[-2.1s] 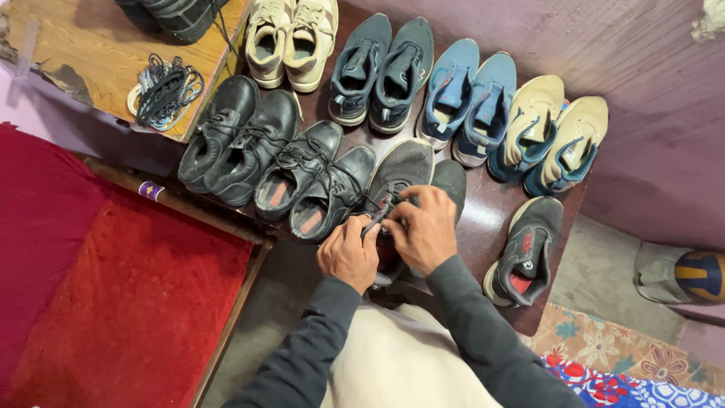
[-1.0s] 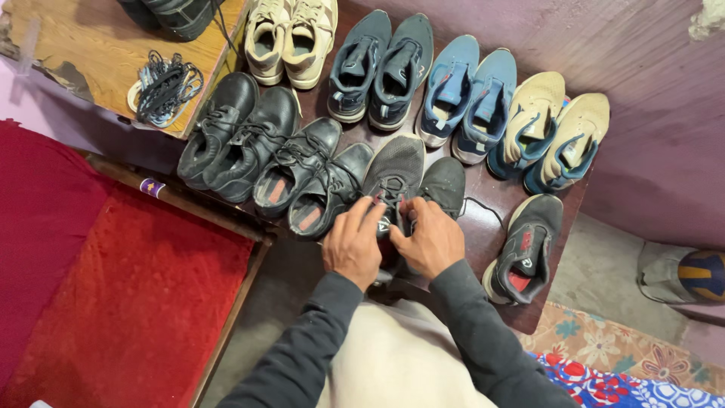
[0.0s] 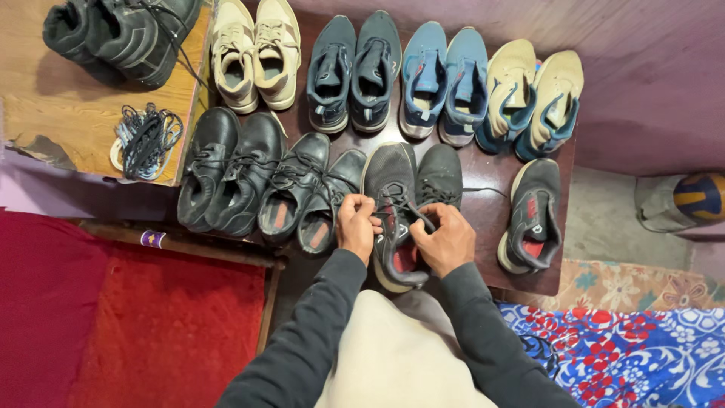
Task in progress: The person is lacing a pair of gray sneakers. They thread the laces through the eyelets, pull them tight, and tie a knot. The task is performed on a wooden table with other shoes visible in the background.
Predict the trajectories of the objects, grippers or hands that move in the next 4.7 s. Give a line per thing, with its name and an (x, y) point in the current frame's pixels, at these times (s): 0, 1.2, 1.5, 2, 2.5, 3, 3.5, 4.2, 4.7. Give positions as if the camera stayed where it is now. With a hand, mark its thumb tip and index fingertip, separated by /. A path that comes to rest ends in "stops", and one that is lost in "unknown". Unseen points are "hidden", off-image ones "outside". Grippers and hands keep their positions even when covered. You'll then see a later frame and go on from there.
gray sneaker with red insole: (394, 213) (389, 211) (373, 203) (399, 208) (392, 204) (379, 206) (401, 204) (433, 192) (435, 187)
black shoelace: (389, 199) (363, 191) (368, 189) (371, 195) (381, 194) (382, 195) (399, 200) (436, 182) (437, 178)
left hand: (370, 198)/(371, 202) (330, 193)/(316, 186) (381, 215)/(376, 203) (308, 182)/(306, 185) (380, 217)/(351, 198) (371, 218)/(365, 213) (392, 219)/(385, 215) (424, 207)/(417, 202) (428, 212)/(421, 211)
right hand: (417, 221)/(423, 211) (419, 219)/(425, 212) (398, 226)/(402, 216) (431, 222)/(438, 215) (421, 223)/(429, 215) (404, 229)/(414, 211) (412, 219)/(412, 195) (453, 202)/(458, 189) (445, 200)/(444, 192)

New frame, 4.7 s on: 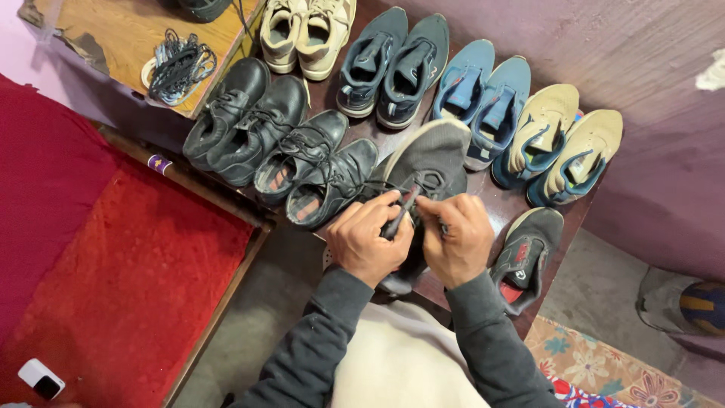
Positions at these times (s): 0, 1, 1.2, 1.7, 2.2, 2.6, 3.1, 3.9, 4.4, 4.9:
gray sneaker with red insole: (417, 195) (428, 194) (414, 185) (388, 186) (398, 201) (403, 184) (402, 188) (396, 213) (378, 191) (364, 202)
black shoelace: (421, 187) (435, 186) (426, 183) (397, 168) (414, 174) (409, 171) (401, 172) (396, 187) (368, 165) (358, 173)
left hand: (402, 217)/(394, 214) (408, 211)/(400, 205) (384, 194)/(375, 189) (372, 198)/(362, 186) (387, 207)/(378, 194) (384, 201)/(376, 193) (391, 205)/(384, 194) (393, 195)/(384, 196) (371, 178)/(356, 156) (354, 181)/(339, 183)
right hand: (424, 211)/(424, 203) (430, 208)/(438, 201) (468, 199)/(476, 197) (478, 197)/(489, 186) (374, 176)/(413, 128) (401, 201)/(417, 181) (426, 213)/(437, 202) (430, 205)/(443, 206) (412, 198)/(423, 196) (397, 213)/(408, 219)

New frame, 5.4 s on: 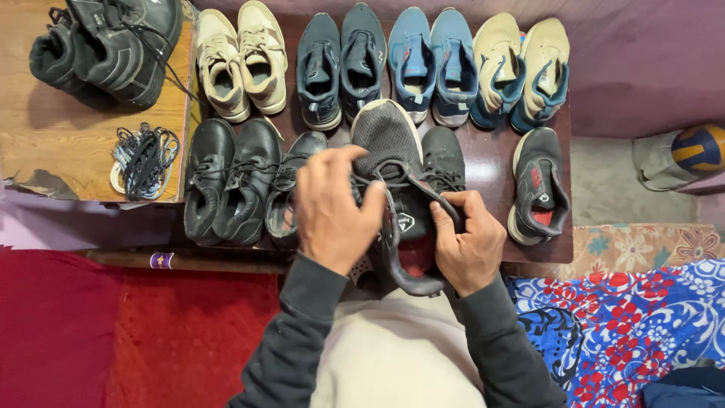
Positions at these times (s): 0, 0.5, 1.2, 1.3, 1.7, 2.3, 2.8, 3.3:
gray sneaker with red insole: (400, 195) (394, 201) (412, 193) (402, 198) (392, 194) (397, 187) (412, 183) (458, 160)
black shoelace: (383, 177) (389, 176) (391, 177) (395, 177) (372, 179) (373, 178) (401, 165) (454, 139)
left hand: (373, 184)/(356, 159) (400, 195)/(391, 187) (378, 191)/(364, 177) (400, 201)/(387, 188) (353, 188)/(337, 193) (364, 193)/(350, 179) (395, 183)/(387, 180) (479, 189)/(441, 158)
right hand: (437, 202)/(445, 198) (432, 207)/(441, 206) (451, 207)/(461, 209) (440, 211)/(449, 211) (438, 203)/(448, 203) (438, 197)/(448, 200) (456, 193)/(467, 195) (489, 180)/(498, 181)

